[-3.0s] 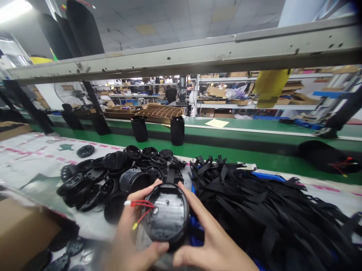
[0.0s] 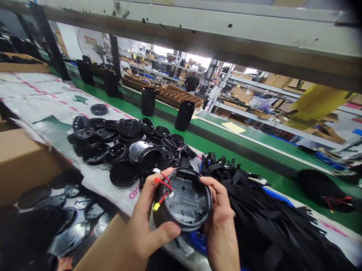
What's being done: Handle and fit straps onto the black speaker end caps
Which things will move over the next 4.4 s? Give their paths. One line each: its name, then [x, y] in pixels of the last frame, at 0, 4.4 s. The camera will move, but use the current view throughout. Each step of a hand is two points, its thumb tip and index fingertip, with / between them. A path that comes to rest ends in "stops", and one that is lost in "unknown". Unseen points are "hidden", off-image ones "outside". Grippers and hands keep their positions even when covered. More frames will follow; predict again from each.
left hand: [178, 225]/[168, 172] [183, 218]/[166, 170]

